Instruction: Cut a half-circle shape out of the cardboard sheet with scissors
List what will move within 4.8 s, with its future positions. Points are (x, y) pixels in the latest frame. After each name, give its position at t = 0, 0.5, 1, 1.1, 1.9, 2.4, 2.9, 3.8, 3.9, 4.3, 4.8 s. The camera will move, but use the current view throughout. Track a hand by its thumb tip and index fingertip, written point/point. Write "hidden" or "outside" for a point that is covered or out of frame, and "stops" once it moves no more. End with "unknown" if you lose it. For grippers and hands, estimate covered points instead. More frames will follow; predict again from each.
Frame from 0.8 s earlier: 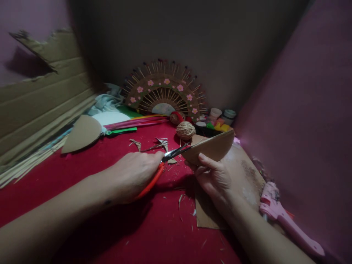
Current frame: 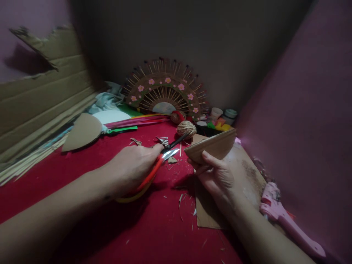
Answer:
scissors with red and yellow handles and dark blades: (159, 158) (162, 163) stops
left hand: (153, 160)/(158, 155) (157, 165)/(163, 159) (159, 168)/(162, 162) (159, 167)/(160, 165) (154, 168)/(156, 166) unknown

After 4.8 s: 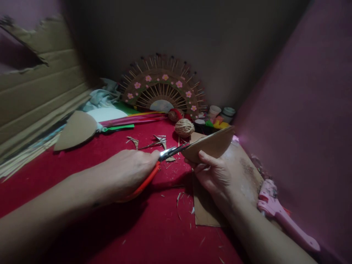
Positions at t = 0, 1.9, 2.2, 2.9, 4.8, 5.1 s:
scissors with red and yellow handles and dark blades: (158, 164) (160, 165) (149, 153) (154, 157) (166, 170) (167, 170)
half-circle cardboard piece: (210, 145) (210, 146) (215, 148) (166, 193) (188, 163) (187, 166)
left hand: (152, 169)/(155, 166) (154, 170)/(156, 167) (169, 156)/(166, 152) (179, 163)/(174, 148) (158, 178)/(163, 161) (155, 177)/(163, 161)
right hand: (197, 152)/(202, 136) (197, 154)/(200, 139) (194, 154)/(195, 147) (178, 167)/(181, 156) (197, 148)/(196, 146) (202, 147)/(199, 148)

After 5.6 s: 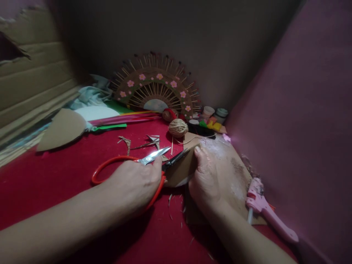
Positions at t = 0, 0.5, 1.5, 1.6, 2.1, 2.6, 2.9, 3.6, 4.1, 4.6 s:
scissors with red and yellow handles and dark blades: (163, 172) (154, 172) (166, 174) (168, 176) (172, 175) (169, 174) (172, 173) (172, 174) (173, 172) (159, 158)
half-circle cardboard piece: (182, 168) (184, 162) (191, 159) (191, 162) (192, 164) (191, 165) (191, 165) (190, 168) (191, 166) (186, 165)
left hand: (154, 178)/(160, 156) (168, 169)/(163, 164) (156, 189)/(165, 163) (155, 193)/(164, 164) (165, 187)/(168, 165) (160, 185)/(167, 162) (156, 191)/(169, 163) (165, 186)/(169, 162) (170, 185)/(171, 161) (160, 170)/(156, 160)
right hand: (199, 147)/(191, 151) (207, 143)/(202, 148) (210, 141)/(204, 147) (210, 142)/(202, 147) (207, 143)/(201, 149) (207, 144)/(199, 148) (206, 145)/(200, 152) (204, 147)/(200, 157) (204, 147)/(200, 156) (207, 144)/(202, 150)

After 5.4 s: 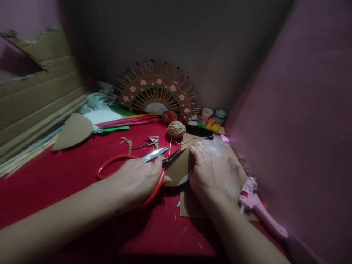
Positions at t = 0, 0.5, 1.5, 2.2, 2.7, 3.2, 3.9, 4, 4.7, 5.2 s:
scissors with red and yellow handles and dark blades: (163, 171) (164, 172) (163, 172) (158, 170) (164, 171) (163, 172) (161, 159) (155, 155) stops
left hand: (166, 178)/(158, 169) (163, 179)/(161, 163) (164, 177)/(157, 175) (159, 176)/(153, 173) (165, 175)/(158, 167) (164, 177)/(159, 170) (169, 165)/(160, 164) (172, 161)/(162, 161) (171, 174)/(169, 161) (171, 172)/(170, 156)

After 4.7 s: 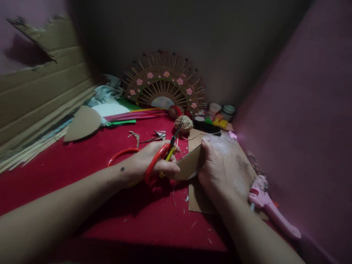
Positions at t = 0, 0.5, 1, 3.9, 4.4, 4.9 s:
half-circle cardboard piece: (187, 164) (188, 161) (191, 156) (204, 143) (203, 144) (199, 146)
left hand: (181, 169)/(178, 156) (180, 166)/(179, 150) (179, 160)/(176, 149) (160, 162)/(166, 154) (157, 161)/(165, 154) unknown
right hand: (203, 138)/(202, 149) (203, 140)/(203, 143) (194, 148)/(198, 139) (201, 144)/(207, 134) (199, 146)/(207, 133) (194, 148)/(200, 136)

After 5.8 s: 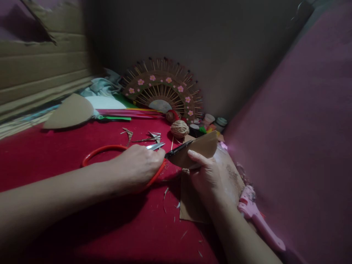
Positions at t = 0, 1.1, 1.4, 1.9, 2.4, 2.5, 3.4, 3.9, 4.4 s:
left hand: (151, 168)/(158, 161) (147, 169)/(156, 158) (149, 167)/(157, 158) (149, 166)/(157, 161) (151, 163)/(156, 163) (149, 163)/(156, 163) (148, 166)/(156, 159) (154, 164)/(164, 152) (150, 167)/(163, 148)
right hand: (191, 152)/(197, 137) (193, 151)/(198, 136) (194, 151)/(199, 135) (189, 152)/(196, 139) (188, 153)/(195, 138) (188, 153)/(195, 138) (200, 145)/(203, 136) (195, 148)/(197, 141) (194, 149)/(196, 141)

